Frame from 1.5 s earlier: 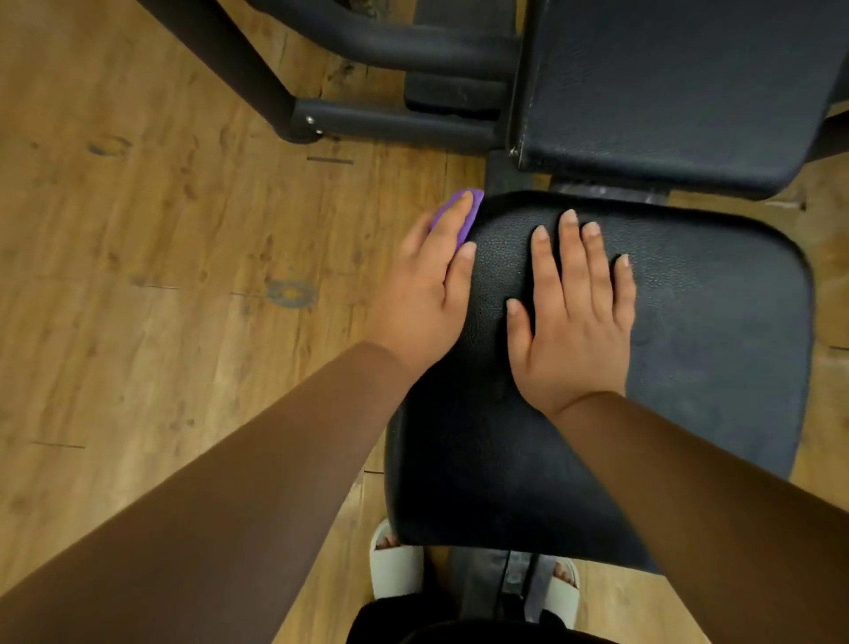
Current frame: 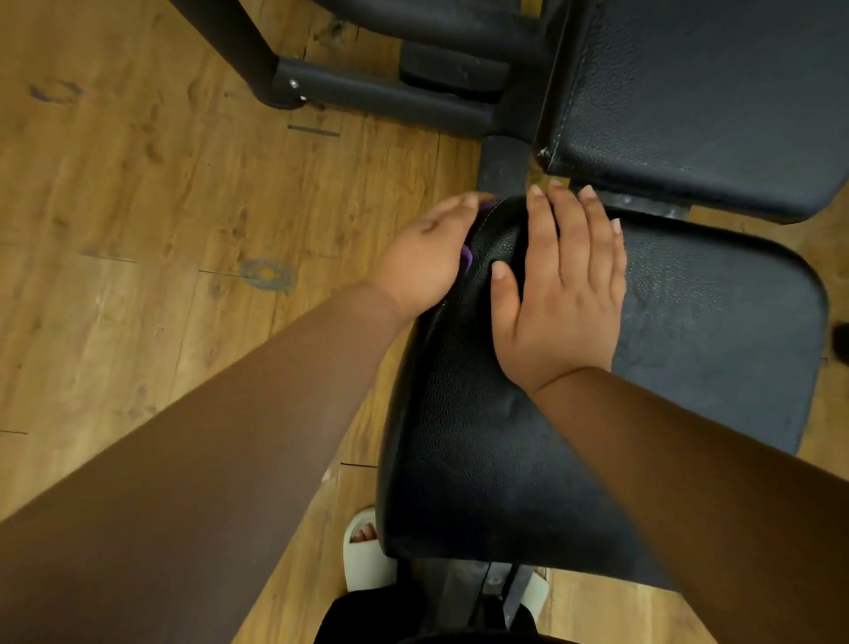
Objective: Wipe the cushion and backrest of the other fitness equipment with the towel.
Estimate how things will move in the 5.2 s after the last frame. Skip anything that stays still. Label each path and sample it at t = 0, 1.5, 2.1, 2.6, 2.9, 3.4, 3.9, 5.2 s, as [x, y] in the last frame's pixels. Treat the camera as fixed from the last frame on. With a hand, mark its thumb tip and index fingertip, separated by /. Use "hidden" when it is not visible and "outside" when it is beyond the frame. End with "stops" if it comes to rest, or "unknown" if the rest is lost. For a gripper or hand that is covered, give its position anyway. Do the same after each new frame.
purple towel: [468, 244] [478, 224] [466, 254] [456, 277] [456, 282] [449, 267] hidden [440, 313]
left hand: [469, 199]/[503, 208] [475, 232]/[490, 195] [449, 235]/[453, 241] [440, 216]/[464, 272] [445, 226]/[470, 259] [441, 208]/[463, 269] [456, 224]/[464, 241] [414, 274]/[448, 288]
right hand: [507, 253]/[548, 186] [507, 254]/[548, 185] [510, 255]/[552, 186] [508, 257]/[552, 186] [507, 255]/[549, 185] [509, 256]/[551, 187] [509, 258]/[551, 185] [492, 313]/[519, 243]

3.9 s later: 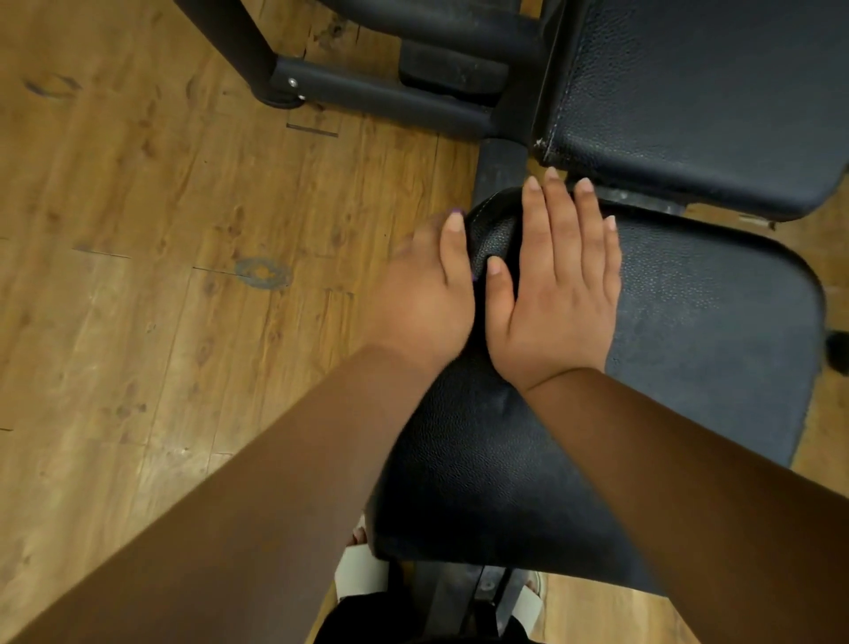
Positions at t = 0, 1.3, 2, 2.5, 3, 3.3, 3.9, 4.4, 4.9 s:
purple towel: hidden [433, 306] [426, 311] [400, 311] [400, 301] [416, 308] [419, 331] [410, 344] [402, 352]
left hand: [450, 214]/[458, 234] [406, 265]/[442, 281] [409, 274]/[434, 297] [432, 341]/[414, 283] [438, 330]/[408, 275] [436, 320]/[420, 263] [400, 294]/[434, 299] [390, 305]/[420, 316] [386, 324]/[419, 309]
right hand: [503, 250]/[546, 177] [486, 306]/[513, 235] [485, 306]/[512, 236] [484, 308]/[510, 238] [485, 310]/[510, 241] [485, 311]/[508, 242] [475, 314]/[501, 249] [453, 358]/[479, 294] [452, 364]/[478, 299]

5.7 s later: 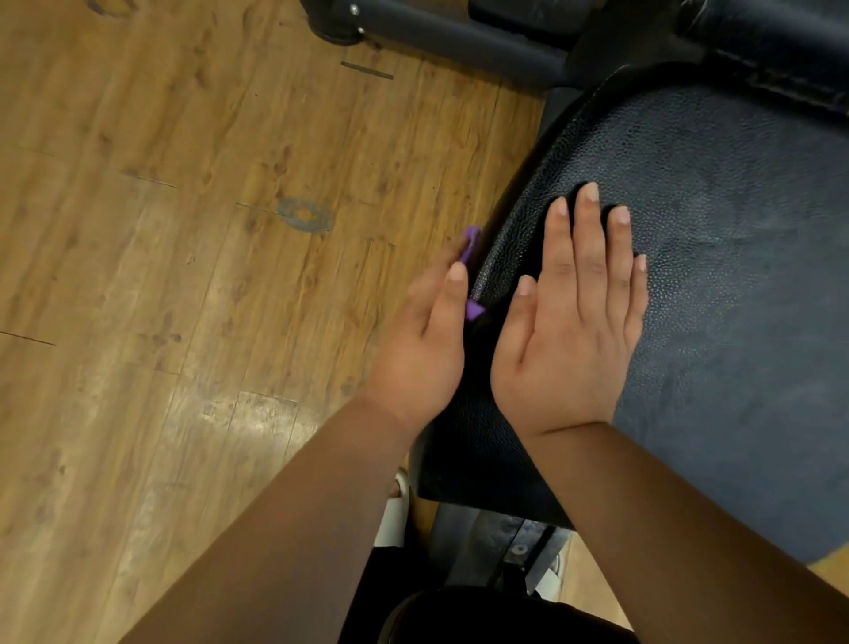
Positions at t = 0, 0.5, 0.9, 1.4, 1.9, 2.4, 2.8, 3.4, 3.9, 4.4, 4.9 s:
purple towel: [470, 274] [467, 285] [455, 309] [440, 342] [432, 358] [423, 386] [418, 408] [420, 425] [431, 371] [426, 386] [417, 402]
left hand: [458, 262]/[482, 231] [455, 275]/[474, 238] [447, 264]/[472, 257] [430, 336]/[463, 306] [427, 362]/[436, 315] [417, 397]/[425, 345] [403, 418]/[419, 368] [388, 409]/[426, 395] [402, 366]/[432, 332] [401, 371]/[442, 353] [389, 402]/[424, 381]
right hand: [536, 275]/[577, 199] [518, 310]/[557, 238] [506, 327]/[548, 256] [504, 331]/[548, 259] [503, 332]/[547, 261] [490, 374]/[525, 307] [479, 400]/[516, 333] [480, 399]/[514, 335] stops

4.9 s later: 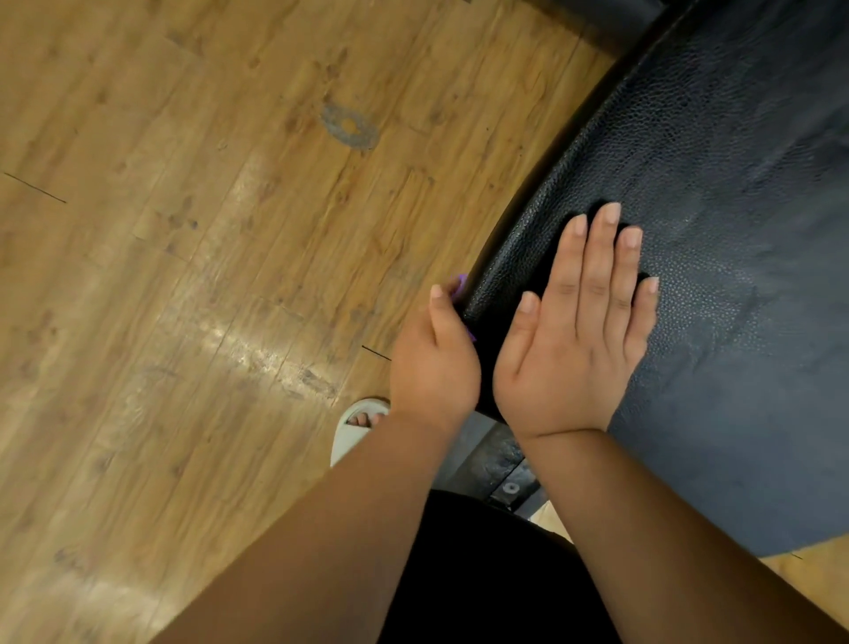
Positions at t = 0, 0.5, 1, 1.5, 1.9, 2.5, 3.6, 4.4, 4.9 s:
purple towel: [460, 292] [466, 307] [476, 276] outside hidden hidden hidden hidden outside
left hand: [433, 283]/[470, 275] [446, 287]/[473, 268] [502, 304]/[473, 245] outside unknown
right hand: [540, 292]/[596, 222] [541, 289]/[595, 220] [571, 330]/[589, 249] outside unknown

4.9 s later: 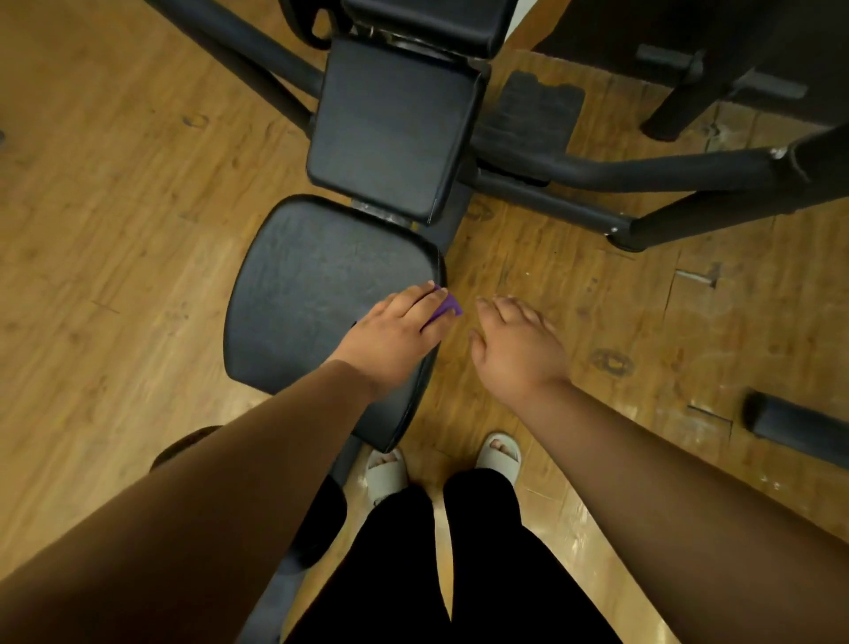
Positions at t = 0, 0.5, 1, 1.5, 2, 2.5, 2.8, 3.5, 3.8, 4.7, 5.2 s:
purple towel: [427, 309] [433, 286] [428, 302] [430, 296] [434, 292] [429, 299] [426, 294] [433, 290] [437, 288] [435, 287] [429, 289]
left hand: [389, 365]/[431, 323] [437, 315]/[450, 300] [415, 291]/[425, 264] [425, 298]/[430, 255] stops
right hand: [472, 327]/[478, 292] [468, 293]/[474, 266] [434, 294]/[451, 276] [442, 264]/[446, 249] [447, 259]/[445, 245] [442, 274]/[445, 257] [440, 270]/[443, 251] [447, 259]/[440, 248] [450, 255]/[438, 248] [447, 265]/[441, 251] [441, 272]/[443, 250]

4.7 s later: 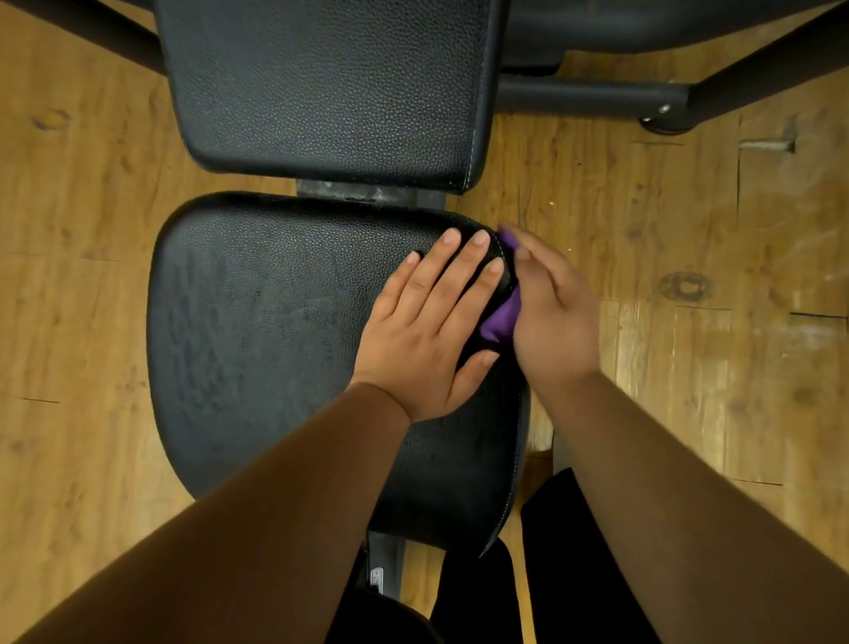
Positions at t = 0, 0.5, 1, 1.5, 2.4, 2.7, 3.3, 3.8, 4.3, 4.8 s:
purple towel: [505, 300] [504, 312] [502, 305] [501, 293] [515, 304] [519, 300] [509, 327] [501, 353] [506, 338] [508, 355]
left hand: [495, 331]/[488, 251] [499, 333]/[489, 251] [500, 334]/[486, 251] [501, 336]/[486, 252] [503, 334]/[489, 249] [506, 333]/[489, 249] [507, 357]/[467, 275] [512, 383]/[469, 286] [496, 370]/[470, 287] [494, 369]/[469, 286]
right hand: [519, 254]/[498, 229] [521, 275]/[511, 230] [518, 257]/[496, 226] [514, 232]/[484, 209] [528, 261]/[501, 252] [528, 261]/[500, 265] [536, 284]/[509, 270] [530, 313]/[503, 296] [526, 298]/[531, 253] [524, 323]/[535, 264]

